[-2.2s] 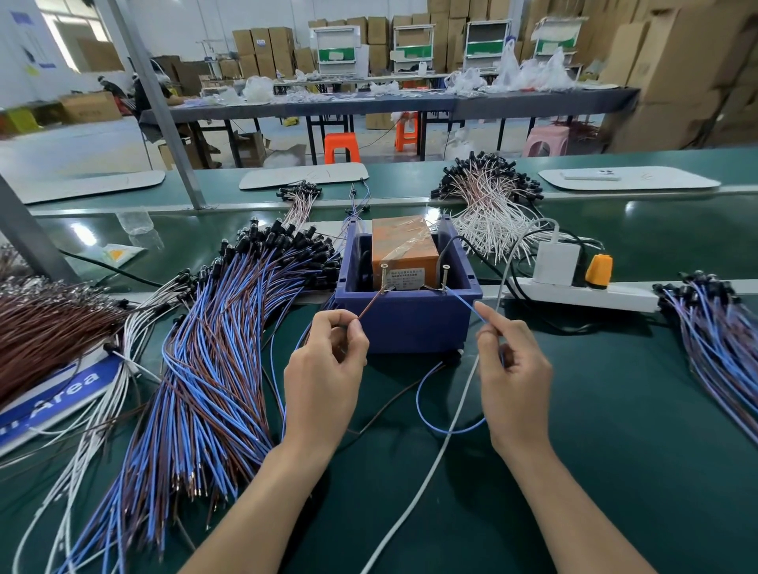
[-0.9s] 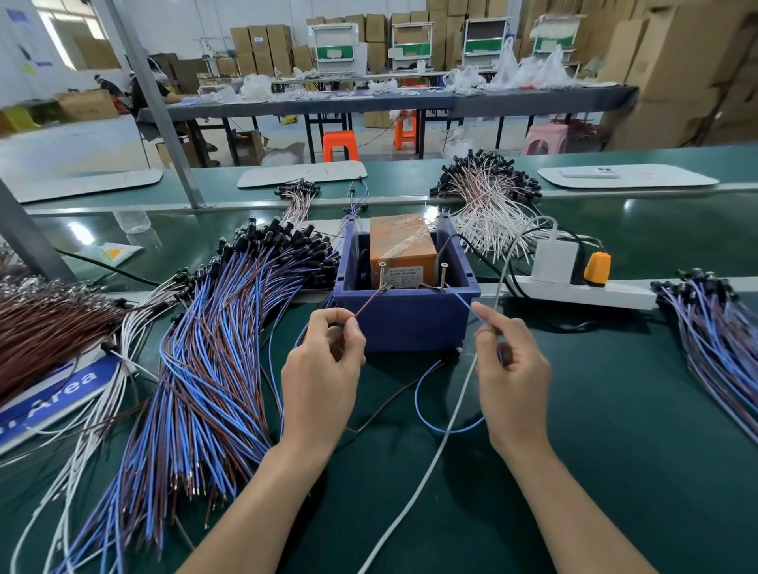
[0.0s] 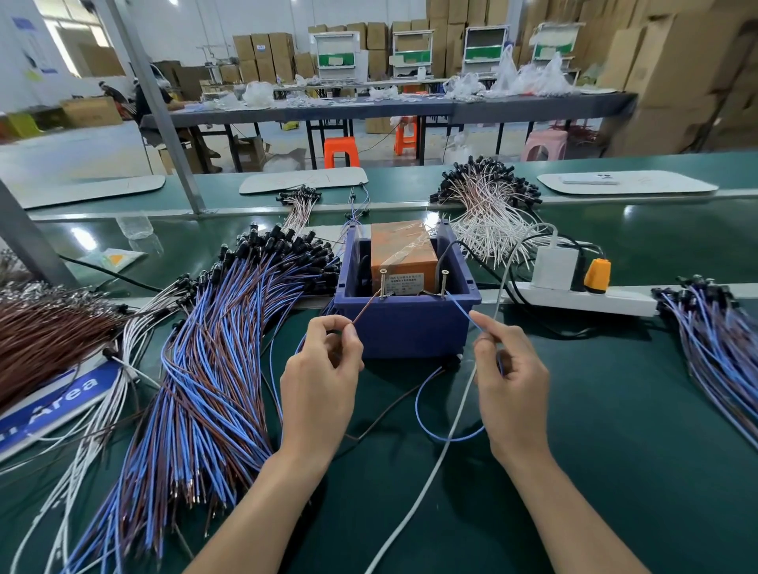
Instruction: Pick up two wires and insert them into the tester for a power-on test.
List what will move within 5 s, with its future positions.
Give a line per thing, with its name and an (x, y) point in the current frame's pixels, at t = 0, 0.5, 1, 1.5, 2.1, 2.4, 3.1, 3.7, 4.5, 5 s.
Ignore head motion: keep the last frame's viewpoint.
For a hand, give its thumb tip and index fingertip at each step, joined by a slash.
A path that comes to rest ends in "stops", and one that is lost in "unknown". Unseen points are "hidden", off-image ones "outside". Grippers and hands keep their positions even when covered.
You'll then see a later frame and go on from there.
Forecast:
blue and brown wire pair with indicator lamp: (428, 431) (428, 432) (428, 433) (428, 431) (449, 425) (441, 432) (437, 435) stops
left hand: (351, 329)/(353, 333) (351, 329)/(353, 334) (351, 330)/(353, 335) (351, 329)/(354, 334) (316, 311)/(323, 313) (341, 321)/(353, 319) (342, 323)/(355, 320) (345, 323)/(358, 323) (346, 324)/(357, 326) (341, 323)/(352, 325)
right hand: (479, 335)/(469, 310) (482, 338)/(470, 314) (484, 336)/(472, 312) (485, 336)/(476, 309) (552, 334)/(545, 312) (499, 336)/(485, 317) (485, 334)/(469, 317) (486, 330)/(472, 312) stops

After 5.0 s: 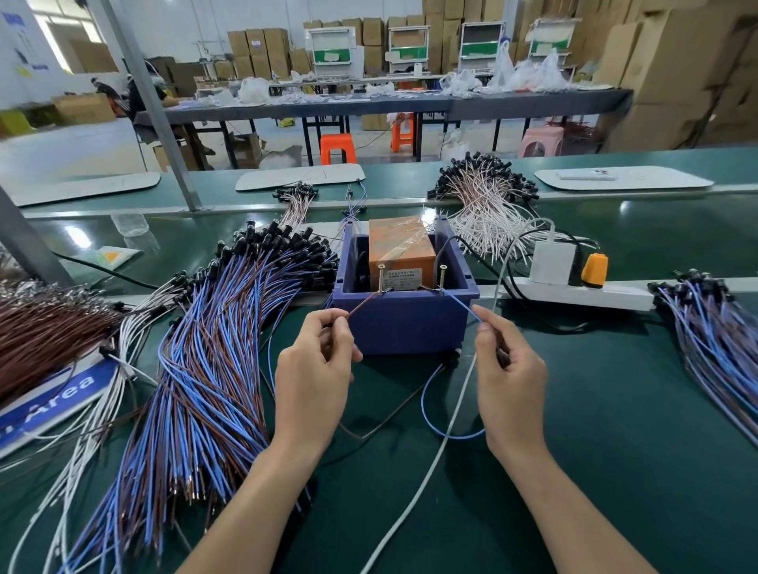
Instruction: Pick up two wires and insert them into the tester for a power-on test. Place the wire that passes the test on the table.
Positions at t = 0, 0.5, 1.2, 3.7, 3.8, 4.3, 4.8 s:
blue and brown wire pair with indicator lamp: (432, 428) (458, 339) (377, 109) hidden hidden hidden hidden
blue and brown wire pair with indicator lamp: hidden hidden hidden hidden (410, 126) (456, 408) (434, 461)
left hand: (339, 318)/(350, 321) (438, 95)/(458, 87) (370, 101)/(399, 138) unknown
right hand: (484, 324)/(471, 305) (457, 129)/(429, 100) outside (442, 130)/(397, 115) (501, 125)/(443, 127) (532, 364)/(509, 345) (431, 356)/(406, 362)

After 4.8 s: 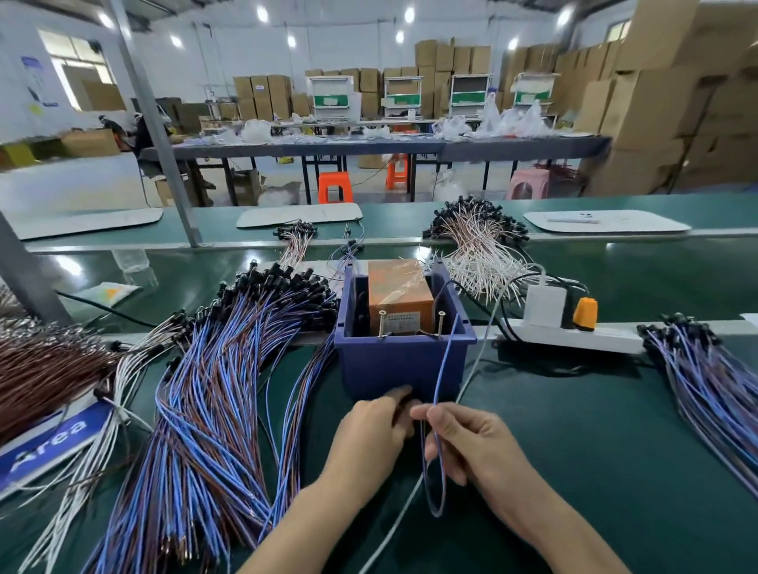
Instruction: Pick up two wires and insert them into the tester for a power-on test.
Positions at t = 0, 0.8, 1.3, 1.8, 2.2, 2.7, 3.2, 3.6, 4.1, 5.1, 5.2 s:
blue and brown wire pair with indicator lamp: (436, 511) (421, 517) (387, 468) (371, 467) (371, 473) (370, 476) (372, 476) (372, 477) (373, 472) (649, 393) (674, 417)
left hand: (410, 403)/(417, 401) (423, 388)/(433, 391) (329, 343)/(342, 329) (317, 343)/(327, 339) (330, 345)/(338, 333) (334, 349)/(342, 336) (337, 350)/(346, 337) (335, 347)/(344, 337) (319, 342)/(330, 340) (629, 436)/(647, 404) (644, 459)/(662, 461)
right hand: (432, 403)/(407, 408) (428, 416)/(414, 410) (505, 377)/(507, 343) (495, 381)/(491, 378) (497, 378)/(491, 374) (491, 377)/(484, 372) (486, 379)/(479, 375) (488, 376)/(481, 374) (510, 373)/(504, 370) (682, 319)/(670, 313) outside/(750, 330)

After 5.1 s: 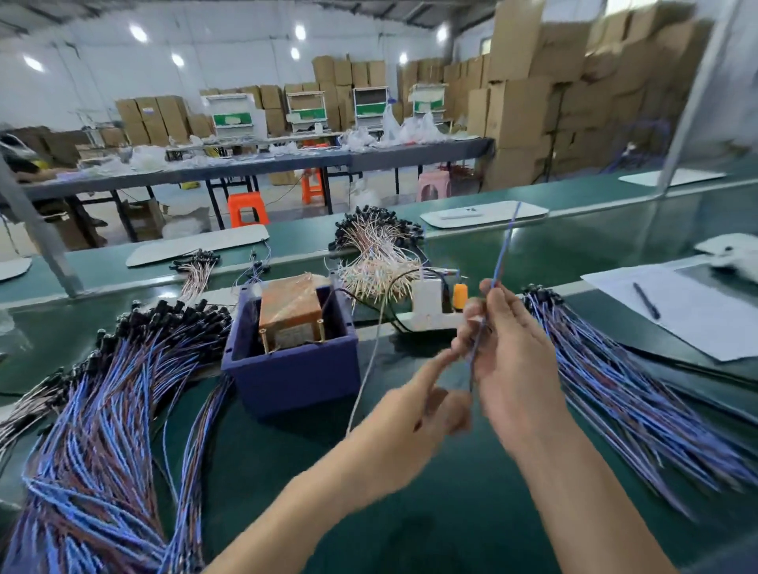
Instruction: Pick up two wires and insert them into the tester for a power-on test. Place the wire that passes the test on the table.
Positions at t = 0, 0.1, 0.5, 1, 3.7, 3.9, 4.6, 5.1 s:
blue and brown wire pair with indicator lamp: (475, 355) (497, 370) (635, 349) hidden hidden hidden hidden hidden
blue and brown wire pair with indicator lamp: hidden hidden hidden hidden hidden (341, 376) (339, 449) (318, 492)
left hand: (464, 393)/(478, 364) (479, 409)/(496, 407) (558, 344)/(543, 344) (552, 377)/(561, 347) (218, 292)/(231, 291) (268, 358)/(283, 365) (300, 413)/(317, 411) (305, 404)/(312, 393)
right hand: (489, 292)/(478, 289) (543, 295)/(533, 292) (727, 340)/(713, 327) (590, 399)/(565, 394) (346, 397)/(339, 374) (362, 381)/(353, 359) (376, 380)/(358, 377) (339, 397)/(322, 400)

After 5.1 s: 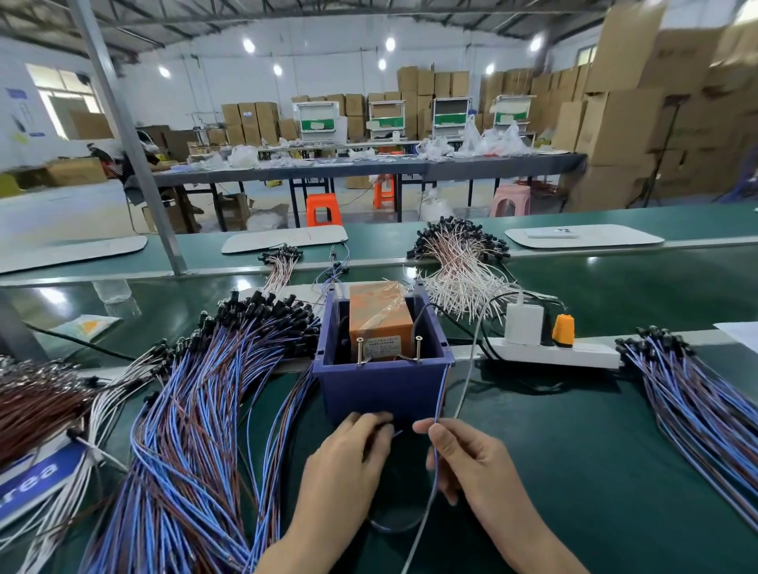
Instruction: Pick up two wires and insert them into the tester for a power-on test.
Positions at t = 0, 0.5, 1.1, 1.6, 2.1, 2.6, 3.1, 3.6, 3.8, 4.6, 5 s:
blue and brown wire pair with indicator lamp: (400, 528) (378, 552) (367, 489) (351, 487) (360, 515) (362, 519) (363, 523) (363, 523) (363, 523) (362, 523) (404, 521)
left hand: (390, 424)/(396, 412) (413, 430)/(422, 433) (280, 365)/(294, 372) (270, 372)/(278, 375) (303, 383)/(312, 375) (311, 385)/(320, 375) (317, 389)/(326, 377) (319, 390)/(329, 379) (320, 390)/(328, 380) (305, 384)/(310, 388) (334, 382)/(340, 391)
right hand: (433, 426)/(412, 425) (412, 447)/(400, 439) (509, 399)/(506, 371) (563, 366)/(554, 345) (482, 395)/(469, 373) (475, 394)/(465, 366) (470, 394)/(458, 365) (466, 394)/(453, 370) (467, 395)/(452, 368) (503, 387)/(498, 367) (522, 390)/(513, 391)

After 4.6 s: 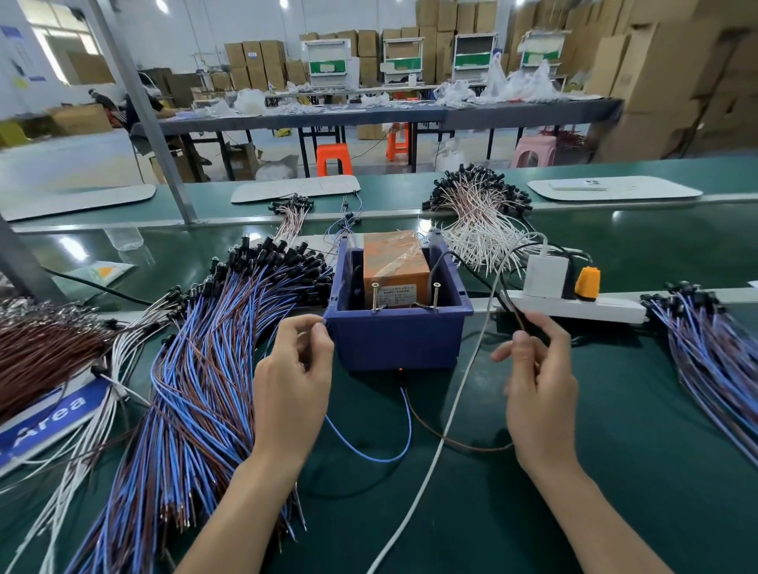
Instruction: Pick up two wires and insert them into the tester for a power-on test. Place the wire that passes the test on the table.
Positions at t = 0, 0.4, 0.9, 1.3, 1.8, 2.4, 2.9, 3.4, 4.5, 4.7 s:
blue and brown wire pair with indicator lamp: (377, 459) (418, 459) (523, 432) (712, 380) outside hidden hidden hidden hidden hidden
blue and brown wire pair with indicator lamp: hidden hidden hidden hidden hidden hidden hidden hidden (204, 271) (216, 182)
left hand: (319, 327)/(325, 331) (349, 326)/(356, 334) (570, 286)/(574, 276) (676, 409)/(688, 412) outside (698, 364)/(753, 333) (591, 406)/(617, 396) (255, 320)/(261, 332) (200, 218)/(205, 218) (209, 118)/(223, 117)
right hand: (524, 336)/(520, 316) (545, 339)/(535, 340) (606, 308)/(566, 310) outside outside outside (634, 403)/(620, 391) (412, 380)/(390, 383) (422, 379)/(402, 380) (426, 379)/(405, 379)

